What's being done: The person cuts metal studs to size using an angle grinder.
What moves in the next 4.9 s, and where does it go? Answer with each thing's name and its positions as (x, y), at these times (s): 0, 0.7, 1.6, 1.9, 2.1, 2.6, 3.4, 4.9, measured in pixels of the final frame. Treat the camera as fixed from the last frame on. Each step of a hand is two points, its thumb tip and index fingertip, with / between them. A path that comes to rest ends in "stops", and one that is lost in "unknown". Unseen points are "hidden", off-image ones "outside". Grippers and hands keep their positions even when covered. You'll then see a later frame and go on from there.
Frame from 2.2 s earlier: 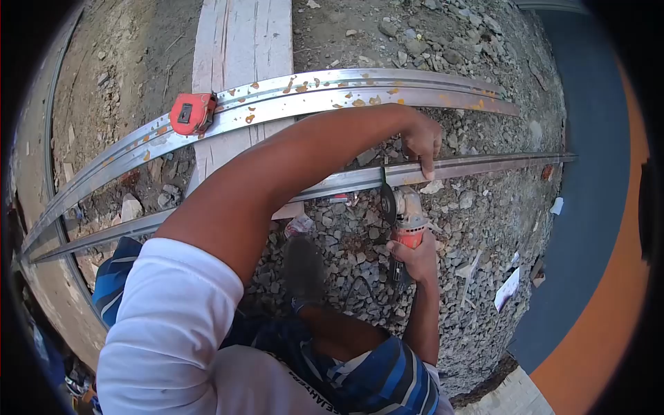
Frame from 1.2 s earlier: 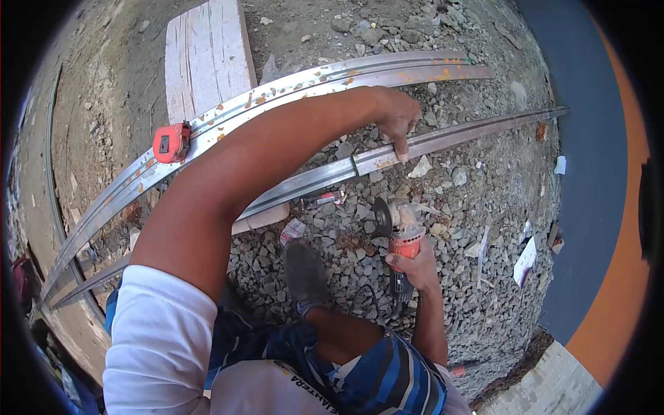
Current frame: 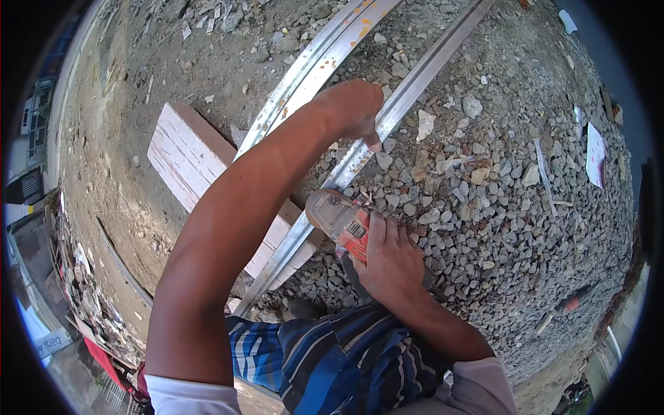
red angle grinder: (348, 228) (341, 216) (402, 247) (420, 248) (433, 246) (485, 247) (489, 247) (402, 205)
short metal stud: (415, 83) (412, 88) (400, 86) (413, 74) (396, 57) (345, 81) (463, 157) (455, 164)
long metal stud: (285, 251) (285, 251) (285, 251) (285, 251) (285, 251) (285, 251) (285, 251) (267, 269)
left hand: (372, 149)/(359, 120) (372, 145)/(355, 121) (372, 152)/(374, 124) (388, 150)/(387, 126) (380, 114)/(365, 101) (308, 190)/(282, 181) (427, 207)/(416, 191) (320, 226)/(297, 218)
right hand: (358, 256)/(376, 215) (343, 247)/(368, 208) (382, 271)/(416, 236) (399, 268)/(431, 240) (413, 264)/(443, 235) (470, 255)/(481, 235) (500, 267)/(479, 222) (395, 226)/(397, 207)

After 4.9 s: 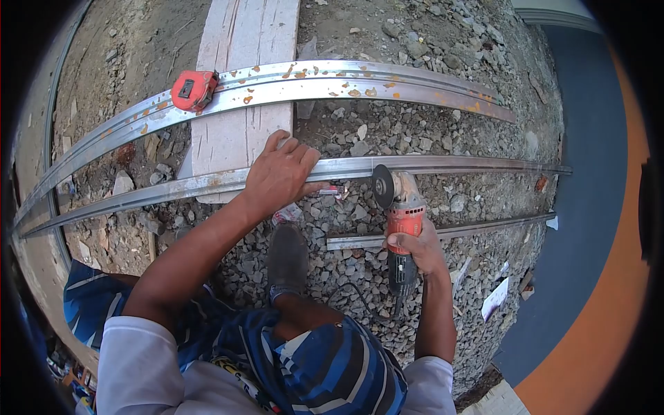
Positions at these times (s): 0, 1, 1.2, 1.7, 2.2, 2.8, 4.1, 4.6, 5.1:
red angle grinder: (405, 226) (404, 219) (404, 218) (404, 217) (404, 214) (403, 213) (403, 210) (403, 207) (404, 213)
right hand: (391, 237)/(394, 224) (390, 232)/(393, 214) (390, 231)/(394, 215) (389, 229)/(394, 213) (390, 225)/(396, 209) (388, 227)/(393, 209) (389, 223)/(394, 208) (389, 218)/(394, 204) (390, 228)/(395, 212)

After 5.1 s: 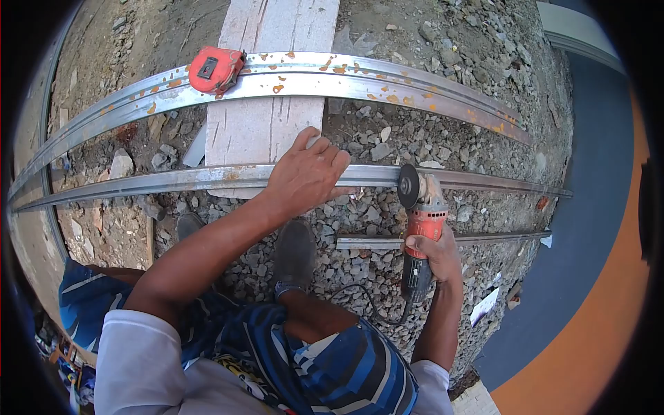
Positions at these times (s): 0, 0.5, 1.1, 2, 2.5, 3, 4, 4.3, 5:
red angle grinder: (424, 226) (421, 235) (420, 246) (419, 233) (419, 232) (416, 234) (417, 236) (426, 241) (424, 247)
left hand: (349, 192)/(336, 163) (342, 190)/(337, 164) (341, 194)/(339, 168) (330, 180)/(326, 159) (329, 181)/(328, 161) (329, 182)/(328, 162) (327, 182)/(326, 163) (328, 183)/(328, 162) (363, 199)/(334, 170)
right hand: (410, 241)/(414, 223) (407, 248)/(411, 231) (407, 257)/(412, 238) (406, 248)/(409, 224) (405, 247)/(410, 222) (400, 247)/(410, 223) (402, 249)/(407, 228) (415, 250)/(421, 229) (412, 261)/(417, 234)

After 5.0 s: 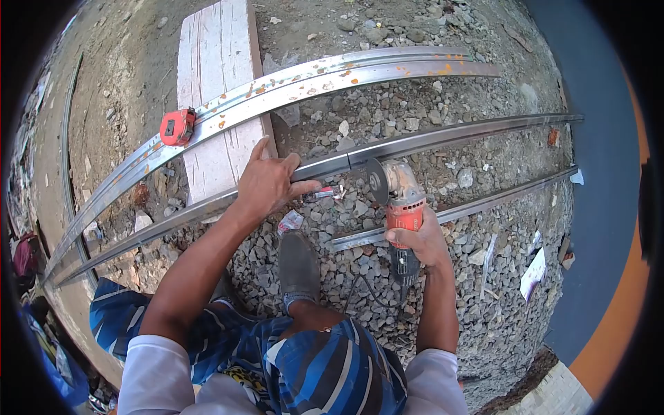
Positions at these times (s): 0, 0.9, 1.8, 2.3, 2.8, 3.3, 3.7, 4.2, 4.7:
red angle grinder: (404, 217) (395, 217) (394, 211) (393, 208) (397, 212) (405, 224) (408, 232) (409, 235) (409, 238)
long metal stud: (223, 200) (231, 210) (228, 210) (228, 210) (227, 210) (226, 206) (228, 210) (234, 216) (228, 200)
left hand: (318, 188)/(288, 172) (315, 191)/(297, 187) (311, 192)/(299, 187) (312, 192)/(299, 187) (313, 192)/(302, 181) (313, 195)/(302, 181) (304, 188)/(301, 184) (305, 199)/(311, 176) (299, 185)/(296, 163)
right hand: (390, 235)/(394, 207) (380, 234)/(385, 211) (378, 229)/(386, 205) (380, 226)/(386, 204) (383, 231)/(387, 207) (394, 238)/(395, 216) (396, 247)/(398, 225) (395, 251)/(400, 227) (395, 252)/(400, 227)

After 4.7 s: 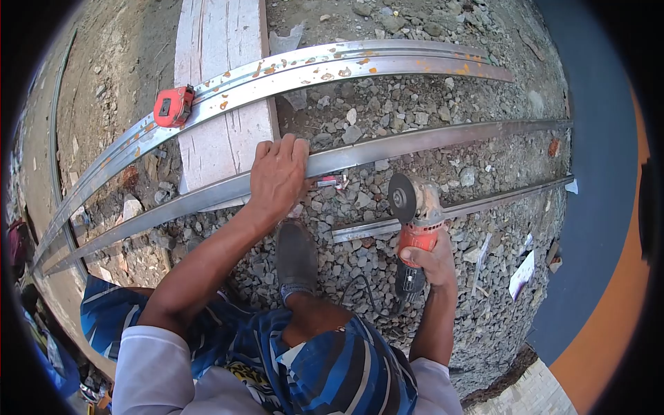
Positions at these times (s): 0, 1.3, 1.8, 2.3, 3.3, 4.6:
red angle grinder: (417, 238) (396, 208) (394, 204) (394, 200) (395, 197) (394, 193)
long metal stud: (228, 189) (210, 178) (208, 177) (203, 178) stops
right hand: (403, 252)/(408, 226) (382, 224)/(385, 204) (379, 221)/(384, 200) (378, 215)/(386, 194) (377, 214)/(385, 192) (378, 210)/(385, 188)

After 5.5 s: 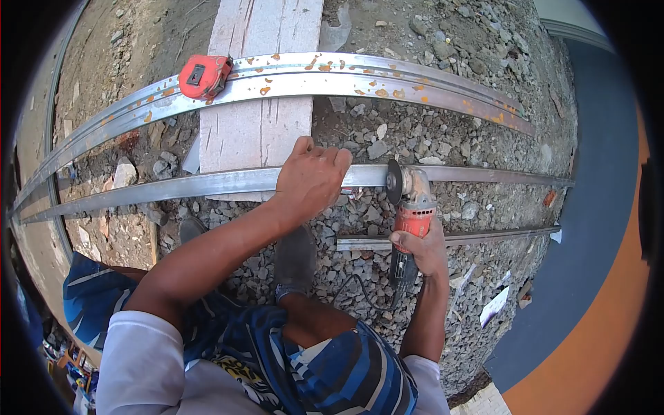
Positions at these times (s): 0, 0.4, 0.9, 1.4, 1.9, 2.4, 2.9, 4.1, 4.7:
red angle grinder: (411, 223) (415, 239) (438, 297) (433, 328) (443, 316) (429, 290) (413, 275) (406, 259) (405, 258)
long metal stud: (247, 181) (244, 180) (183, 188) stops
short metal stud: hidden (465, 174) (465, 174) (510, 184) (556, 154) (191, 96) (252, 145) (281, 140) (286, 143)
left hand: (329, 186)/(337, 166) (337, 189)/(349, 157) (428, 143)/(423, 126) (458, 192)/(452, 169) (552, 215)/(526, 198) (141, 3)/(137, 63) (206, 112)/(226, 114) (237, 99)/(255, 113) (238, 97)/(255, 115)
right hand: (394, 235)/(405, 215) (403, 250)/(404, 233) (437, 300)/(434, 283) (433, 333)/(431, 319) (444, 321)/(440, 303) (422, 299)/(429, 272) (404, 283)/(409, 260) (385, 268)/(408, 248) (385, 267)/(409, 245)

